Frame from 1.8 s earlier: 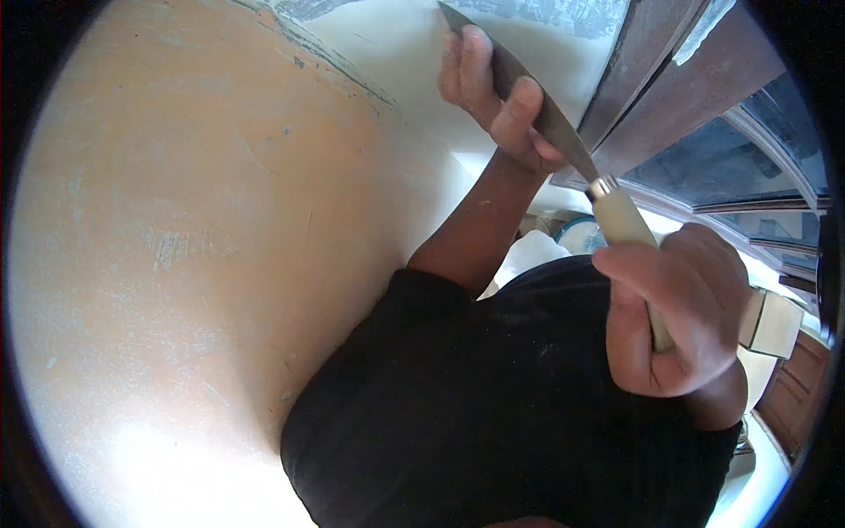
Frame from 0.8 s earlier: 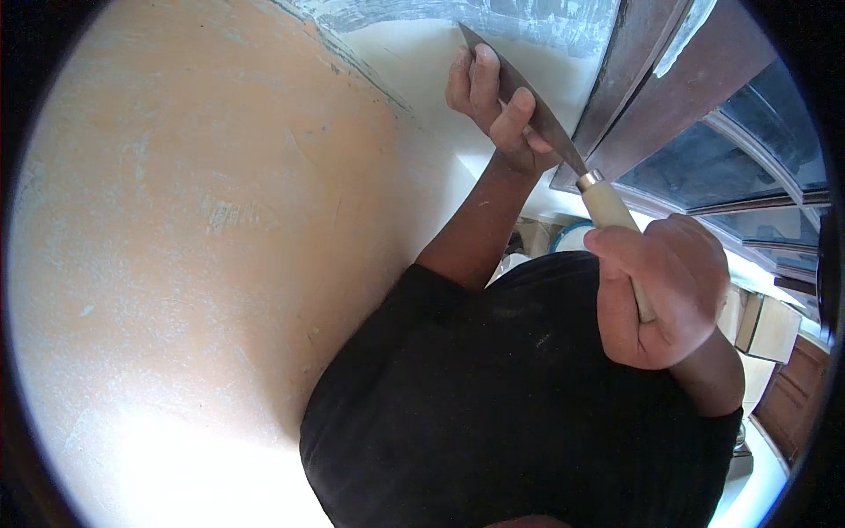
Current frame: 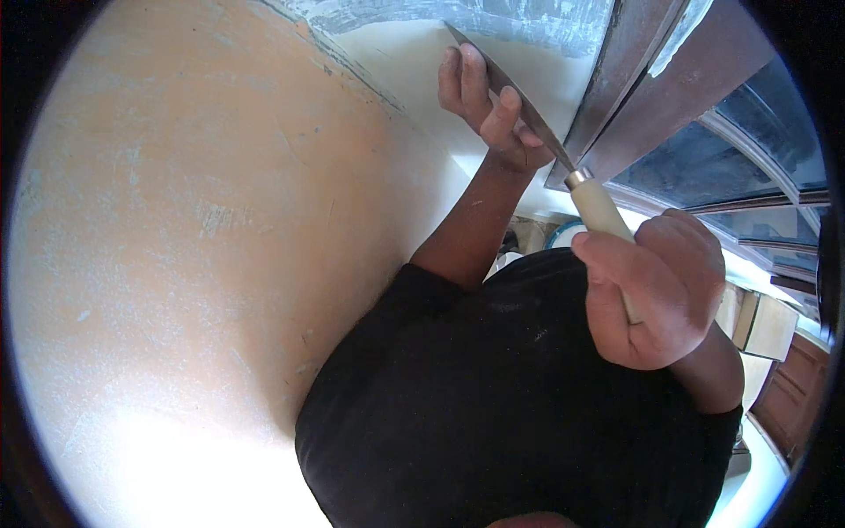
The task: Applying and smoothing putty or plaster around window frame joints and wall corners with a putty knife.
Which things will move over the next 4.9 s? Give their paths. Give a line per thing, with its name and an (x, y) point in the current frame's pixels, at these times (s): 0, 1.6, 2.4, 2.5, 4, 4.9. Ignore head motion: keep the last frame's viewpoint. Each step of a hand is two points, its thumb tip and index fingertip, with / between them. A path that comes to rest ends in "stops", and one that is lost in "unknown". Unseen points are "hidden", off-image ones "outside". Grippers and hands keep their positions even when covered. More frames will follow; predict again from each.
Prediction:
putty knife with wooden handle: (561, 156) (583, 159) (611, 155) (610, 154) (594, 152) (605, 147)
left hand: (528, 144)/(521, 95) (576, 186)/(568, 103) (602, 179)/(599, 100) (598, 178)/(596, 99) (588, 166)/(578, 87) (598, 163)/(585, 85)
right hand: (613, 251)/(594, 236) (628, 254)/(604, 206) (658, 249)/(634, 210) (655, 247)/(631, 208) (645, 242)/(622, 205) (651, 236)/(626, 199)

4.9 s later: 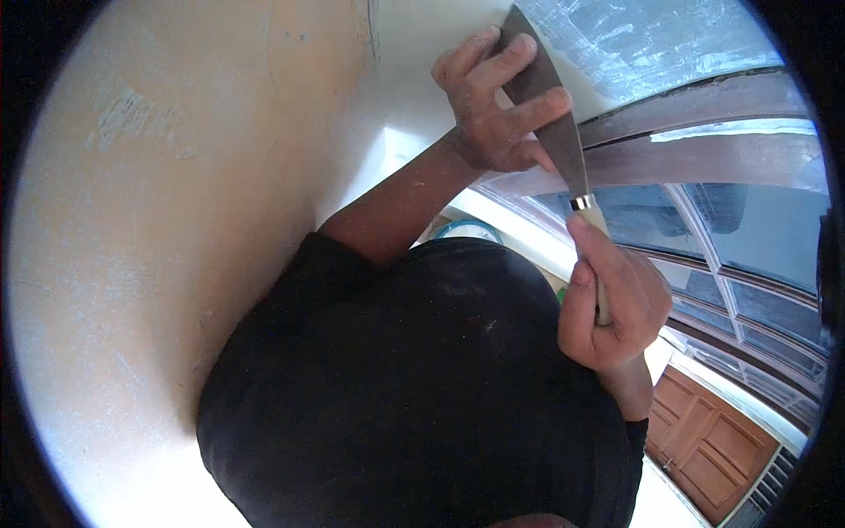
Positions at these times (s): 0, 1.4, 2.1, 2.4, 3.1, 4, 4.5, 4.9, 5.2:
putty knife with wooden handle: (570, 166) (564, 170) (564, 170) (552, 150) (559, 173) (546, 163) (545, 173) (535, 154) (531, 163)
left hand: (552, 177)/(573, 103) (536, 162)/(557, 92) (521, 153)/(549, 86) (509, 135)/(537, 73) (525, 178)/(548, 107) (511, 161)/(532, 88) (507, 154)/(530, 89) (500, 137)/(513, 70) (492, 153)/(502, 77)
right hand: (589, 262)/(579, 222) (584, 275)/(570, 235) (585, 281)/(569, 261) (579, 263)/(559, 245) (572, 277)/(568, 257) (562, 279)/(561, 256) (565, 279)/(566, 262) (560, 262)/(550, 247) (560, 272)/(557, 258)

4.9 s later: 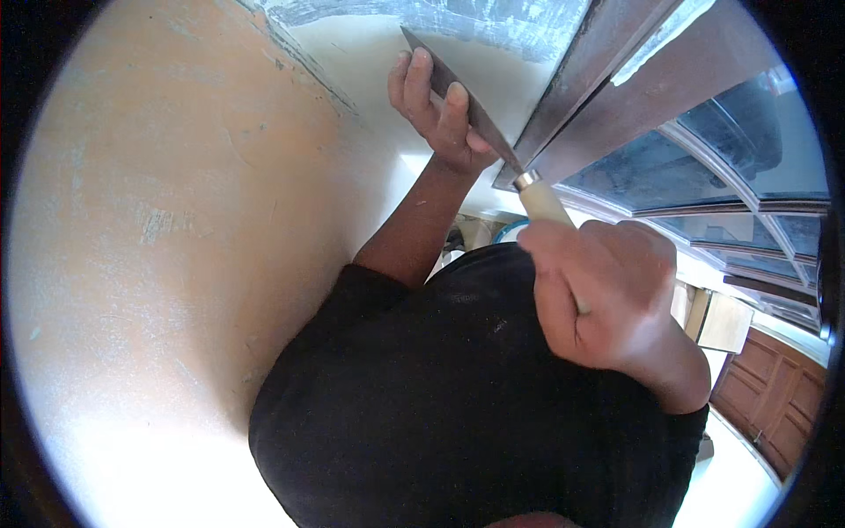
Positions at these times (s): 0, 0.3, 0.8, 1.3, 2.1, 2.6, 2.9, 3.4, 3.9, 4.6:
putty knife with wooden handle: (508, 156) (510, 166) (636, 222) (649, 238) (625, 260) (529, 244) (516, 237) (529, 249) (557, 204) (542, 243)
left hand: (481, 148)/(462, 83) (482, 165)/(458, 92) (515, 138)/(335, 52) (510, 211)/(465, 157) (500, 247)/(478, 190) (515, 267)/(518, 211) (505, 273)/(504, 220) (513, 253)/(505, 202) (520, 264)/(514, 229) (474, 219)/(480, 221)
right hand: (563, 256)/(544, 244) (568, 265)/(554, 254) (667, 293)/(665, 295) (671, 283)/(668, 251) (649, 298)/(645, 271) (580, 274)/(571, 247) (568, 255)/(559, 229) (575, 262)/(560, 241) (595, 224)/(582, 206) (574, 256)/(566, 245)

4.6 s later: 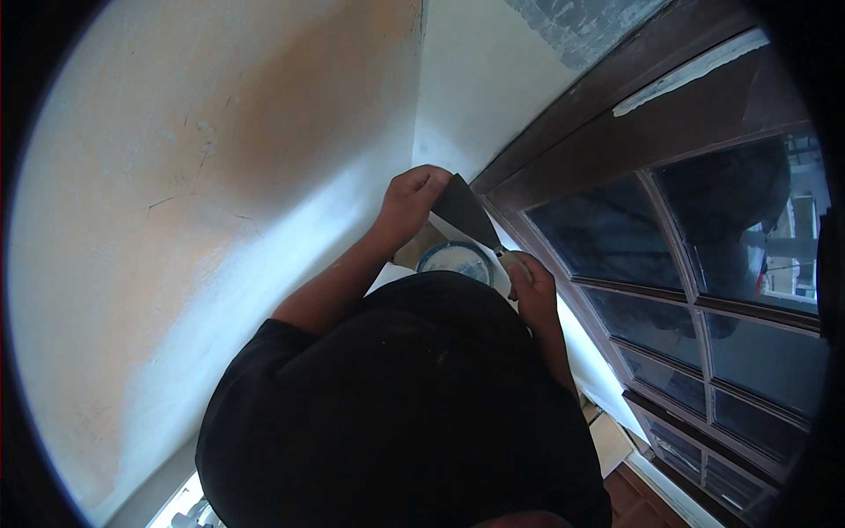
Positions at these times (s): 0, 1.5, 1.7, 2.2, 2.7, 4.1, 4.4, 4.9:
putty knife with wooden handle: (487, 236) (526, 226) (544, 210) (514, 169) (581, 149) (532, 179) stops
left hand: (446, 178)/(449, 186) (509, 207)/(529, 138) (517, 201)/(541, 103) (512, 159)/(508, 79) (553, 188)/(591, 92) (516, 198)/(563, 138) (511, 192)/(561, 143) (509, 193)/(567, 141)
right hand: (507, 267)/(504, 258) (524, 286)/(548, 259) (544, 273)/(570, 242) (515, 236)/(539, 202) (573, 233)/(606, 198) (513, 242)/(547, 198) (511, 254)/(544, 206) (509, 258)/(543, 206)

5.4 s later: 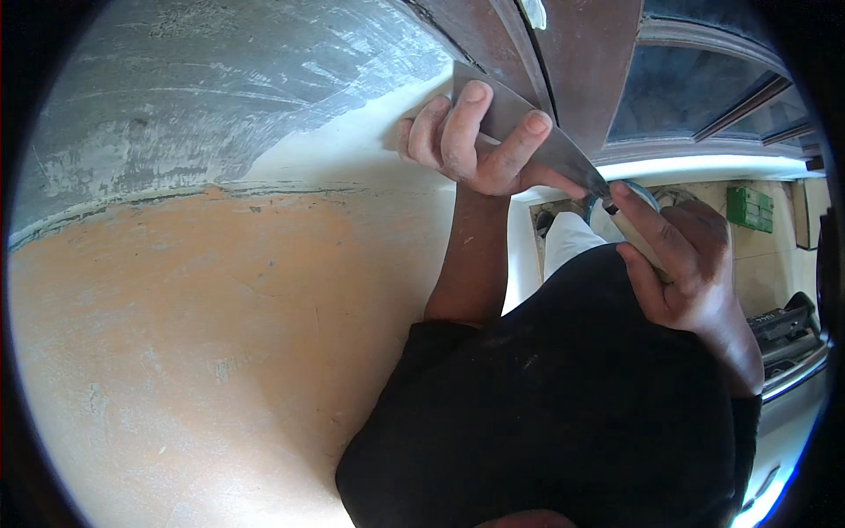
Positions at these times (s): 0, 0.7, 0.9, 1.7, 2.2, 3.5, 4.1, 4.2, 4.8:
putty knife with wooden handle: (582, 173) (574, 172) (575, 171) (572, 170) (583, 170) (573, 175) (565, 180) stops
left hand: (581, 203)/(549, 113) (577, 204)/(541, 111) (574, 201)/(541, 111) (567, 198)/(523, 105) (568, 191)/(526, 103) (567, 200)/(514, 121) (556, 202)/(503, 128) (555, 203)/(504, 129) (551, 208)/(506, 130)
right hand: (643, 247)/(617, 185) (642, 246)/(620, 183) (640, 247)/(621, 184) (638, 245)/(620, 185) (644, 245)/(624, 186) (643, 246)/(607, 187) (641, 255)/(605, 208) stops

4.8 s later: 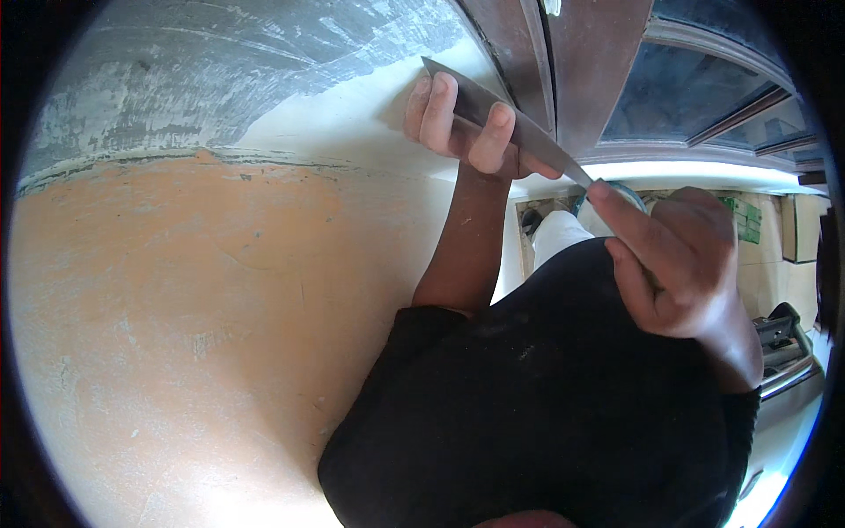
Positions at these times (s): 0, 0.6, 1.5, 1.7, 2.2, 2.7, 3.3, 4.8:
left hand: (548, 193)/(510, 111) (549, 183)/(507, 108) (548, 160)/(498, 109) (546, 160)/(500, 109) (542, 168)/(498, 109) (540, 163)/(501, 112) (553, 170)/(526, 111) (560, 159)/(499, 103)
right hand: (630, 242)/(603, 189) (636, 239)/(610, 196) (641, 239)/(607, 191) (642, 240)/(608, 195) (641, 237)/(604, 187) (638, 235)/(604, 187) (654, 241)/(621, 189) (652, 225)/(617, 182)

